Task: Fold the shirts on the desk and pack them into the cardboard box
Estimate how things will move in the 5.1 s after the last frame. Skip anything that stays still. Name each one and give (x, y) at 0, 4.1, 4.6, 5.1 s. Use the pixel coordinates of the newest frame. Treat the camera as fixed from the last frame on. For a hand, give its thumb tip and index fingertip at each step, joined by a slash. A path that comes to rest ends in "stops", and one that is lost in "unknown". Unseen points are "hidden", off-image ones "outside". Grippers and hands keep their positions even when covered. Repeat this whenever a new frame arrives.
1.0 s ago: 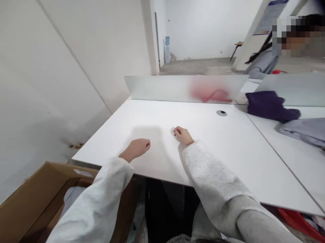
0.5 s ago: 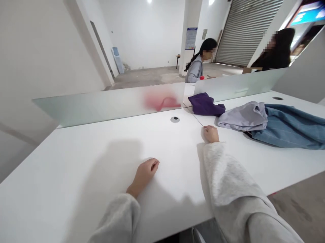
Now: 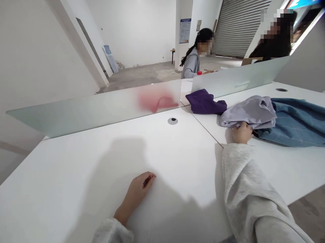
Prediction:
lavender striped button-up shirt: (250, 113) (139, 238) outside outside
right hand: (235, 127)/(240, 124) (198, 161)/(193, 158) (181, 148)/(177, 144) (183, 141)/(182, 141)

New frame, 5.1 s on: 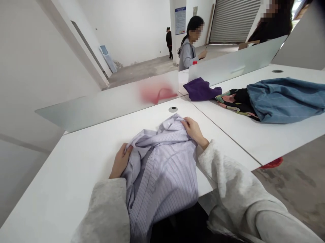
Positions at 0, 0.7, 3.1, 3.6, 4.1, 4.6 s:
lavender striped button-up shirt: (162, 169) (167, 164) (161, 168) (165, 167) (163, 171) (156, 180)
left hand: (132, 147)/(133, 149) (123, 187)/(135, 174) (74, 164)/(85, 167) (164, 193)/(163, 174) unknown
right hand: (182, 122)/(181, 124) (209, 112)/(207, 116) (229, 125)/(228, 114) (185, 152)/(174, 145) (185, 150)/(181, 151) (184, 187)/(173, 191)

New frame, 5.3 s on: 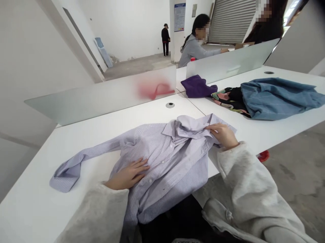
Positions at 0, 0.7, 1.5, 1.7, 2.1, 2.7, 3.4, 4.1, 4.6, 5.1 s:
lavender striped button-up shirt: (165, 162) (177, 161) (175, 166) (170, 169) (161, 168) (158, 166) (156, 167) (152, 166) (144, 160) (133, 152)
left hand: (144, 175)/(149, 168) (164, 134)/(164, 127) (155, 135)/(155, 133) (145, 138)/(146, 138) (123, 143)/(125, 141) (126, 145)/(125, 138) (126, 144)/(125, 138) (114, 141)/(114, 143) unknown
right hand: (211, 129)/(205, 128) (203, 143)/(200, 134) (202, 141)/(193, 139) (196, 137)/(195, 138) (175, 116)/(174, 118) (163, 136)/(161, 132) (154, 129)/(153, 129) (152, 116)/(156, 117) unknown

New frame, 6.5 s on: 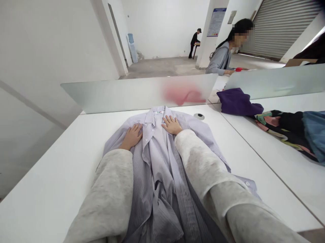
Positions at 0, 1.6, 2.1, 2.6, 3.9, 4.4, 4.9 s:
lavender striped button-up shirt: (158, 165) (167, 175) (166, 175) (166, 175) (164, 177) (163, 174) (163, 173)
left hand: (142, 133)/(142, 125) outside unknown
right hand: (162, 125)/(163, 118) (239, 171)/(236, 166) (268, 175)/(271, 170) (228, 180)/(217, 165) (159, 154)/(148, 151) (159, 154)/(149, 150) (159, 151)/(156, 150)

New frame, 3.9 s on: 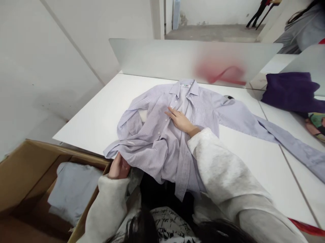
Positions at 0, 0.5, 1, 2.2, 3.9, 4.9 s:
right hand: (173, 118)/(165, 113) (173, 118)/(166, 113) (174, 116)/(171, 115) (179, 115)/(172, 112) (178, 85)/(179, 81) (172, 88)/(173, 87)

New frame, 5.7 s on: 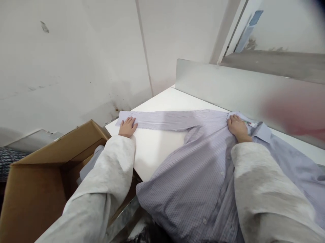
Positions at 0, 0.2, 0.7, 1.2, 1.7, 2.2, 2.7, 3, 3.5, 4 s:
lavender striped button-up shirt: (213, 175) (214, 175) (211, 181) (209, 185) (208, 183) (205, 185) (203, 175) (209, 174) (209, 178) (208, 184)
left hand: (136, 124)/(135, 118) (137, 122)/(135, 117) (134, 121)/(130, 116) (137, 124)/(136, 123) (149, 192)/(145, 196) (146, 197)/(150, 188) outside outside outside outside
right hand: (229, 120)/(228, 119) (230, 119)/(228, 118) (231, 118)/(231, 116) (220, 137)/(215, 131) (186, 131)/(184, 127) (198, 132)/(196, 125) outside unknown

